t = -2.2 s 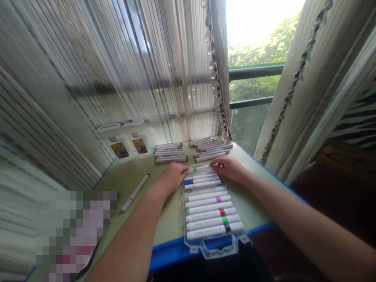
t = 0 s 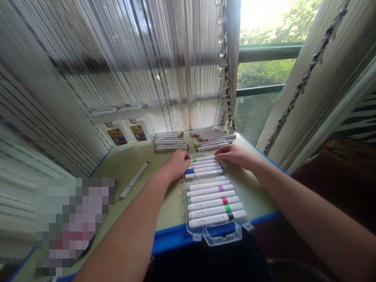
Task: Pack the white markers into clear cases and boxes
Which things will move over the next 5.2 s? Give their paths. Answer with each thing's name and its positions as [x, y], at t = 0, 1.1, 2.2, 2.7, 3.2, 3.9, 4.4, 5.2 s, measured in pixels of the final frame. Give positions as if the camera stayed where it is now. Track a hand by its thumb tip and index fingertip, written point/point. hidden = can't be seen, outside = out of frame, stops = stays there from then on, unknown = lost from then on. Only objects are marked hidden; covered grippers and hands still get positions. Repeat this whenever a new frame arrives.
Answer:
white marker with dark tip: [135, 179] [135, 179] [138, 179] [140, 179] [165, 167] [211, 170] [207, 172] [207, 173]
left hand: [189, 160]/[190, 160] [190, 161]/[190, 163] [134, 186]/[133, 181] [131, 186]/[140, 182] [166, 177]/[168, 175] [201, 175]/[203, 174] [195, 176]/[196, 178] [192, 178]/[195, 178]
right hand: [215, 158]/[215, 158] [216, 158]/[214, 158] [157, 176]/[148, 170] [153, 176]/[150, 174] [163, 168]/[163, 163] [223, 170]/[220, 169] stops

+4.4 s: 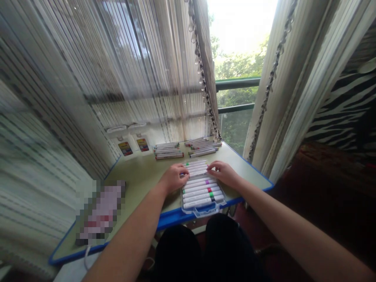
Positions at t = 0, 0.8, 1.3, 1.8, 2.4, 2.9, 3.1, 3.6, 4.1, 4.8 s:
clear plastic marker case with handle: [200, 188] [200, 188] [200, 188] [200, 188] [200, 188] [200, 188] [201, 186] [196, 167] [194, 168] [195, 171]
left hand: [189, 175]/[190, 177] [186, 176]/[189, 177] [179, 169]/[181, 169] [177, 165]/[175, 163] [212, 233]/[207, 196] [199, 212]/[204, 198] [200, 204]/[200, 190] [193, 152]/[190, 158] [186, 152]/[182, 155] [182, 159]/[184, 158]
right hand: [208, 171]/[207, 172] [210, 171]/[207, 171] [209, 167]/[206, 161] [199, 157]/[198, 158] [198, 160]/[197, 159] [198, 160]/[198, 160] [198, 160]/[198, 160] [206, 138]/[199, 150] [200, 152]/[199, 153] [201, 157]/[199, 158]

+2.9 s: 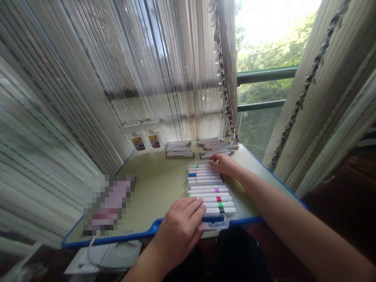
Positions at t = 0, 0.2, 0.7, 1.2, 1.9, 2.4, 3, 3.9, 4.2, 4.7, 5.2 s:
clear plastic marker case with handle: [209, 194] [210, 192] [206, 170] [204, 170] [205, 173] [207, 172] [207, 171] [206, 166] stops
left hand: [204, 225]/[211, 210] [205, 217]/[207, 200] [203, 155]/[199, 159] [196, 152]/[193, 155] [192, 159]/[194, 158] [193, 160]/[195, 164] [192, 157]/[192, 161] [194, 150]/[193, 158] [192, 150]/[190, 151] unknown
right hand: [210, 162]/[209, 162] [209, 162]/[209, 162] [220, 139]/[210, 152] [212, 154]/[210, 155] [213, 158]/[211, 160] [213, 159]/[212, 164] [211, 156]/[210, 159] [212, 150]/[212, 152] stops

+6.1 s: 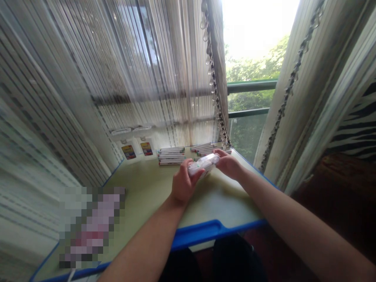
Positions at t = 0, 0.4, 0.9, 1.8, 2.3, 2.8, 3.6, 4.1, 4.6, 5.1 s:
clear plastic marker case with handle: [203, 164] [204, 164] [203, 165] [202, 173] [201, 166] [204, 172] [203, 162] [228, 171] [245, 175] [247, 177]
bunch of white markers: [207, 149] [207, 149] [207, 149] [207, 149] [207, 149] [207, 149] [207, 149] [207, 149] [211, 151] [212, 157]
left hand: [202, 170]/[192, 160] [202, 170]/[193, 162] [200, 166]/[191, 164] [183, 155]/[187, 163] [185, 158]/[187, 158] [180, 155]/[194, 160] [189, 161]/[188, 164] [215, 175]/[209, 184] [217, 145]/[206, 139] [220, 151]/[208, 145]
right hand: [219, 164]/[215, 154] [219, 163]/[215, 153] [216, 162]/[212, 152] [208, 163]/[207, 157] [212, 158]/[209, 157] [214, 167]/[209, 167] [208, 165]/[205, 157] [234, 165]/[235, 161] [264, 168]/[266, 162] [265, 168]/[261, 167]

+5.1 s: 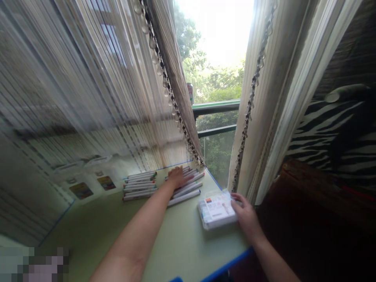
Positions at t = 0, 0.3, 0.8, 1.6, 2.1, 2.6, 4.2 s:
clear plastic marker case with handle: [217, 210] [218, 210] [218, 212] [219, 179] [212, 177] [199, 183] [204, 185]
bunch of white markers: [186, 183] [188, 184] [186, 198] [183, 202] [179, 205] [165, 215] [160, 231]
left hand: [194, 176]/[183, 167] [197, 184]/[187, 172] [195, 191]/[188, 180] [197, 198]/[187, 182] [198, 198]/[196, 184] [187, 204]/[185, 190] unknown
right hand: [233, 200]/[230, 195] [234, 201]/[230, 196] [233, 203]/[230, 198] [231, 179]/[232, 176] [227, 177]/[225, 174] [209, 183]/[206, 179] [165, 232]/[171, 210]

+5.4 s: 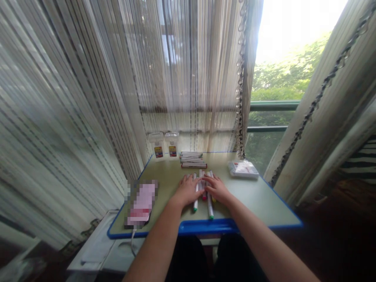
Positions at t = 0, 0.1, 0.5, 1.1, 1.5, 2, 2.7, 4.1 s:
left hand: [204, 188]/[199, 177] [202, 186]/[197, 175] [194, 201]/[188, 186] [200, 216]/[194, 190] [202, 215]/[193, 188] [197, 214]/[191, 188] [199, 213]/[191, 189] [168, 147]/[165, 144]
right hand: [206, 188]/[201, 179] [206, 189]/[200, 179] [204, 187]/[201, 182] [204, 187]/[202, 179] [201, 199]/[200, 184] [204, 196]/[200, 189] [212, 223]/[202, 199] [170, 144]/[175, 137]

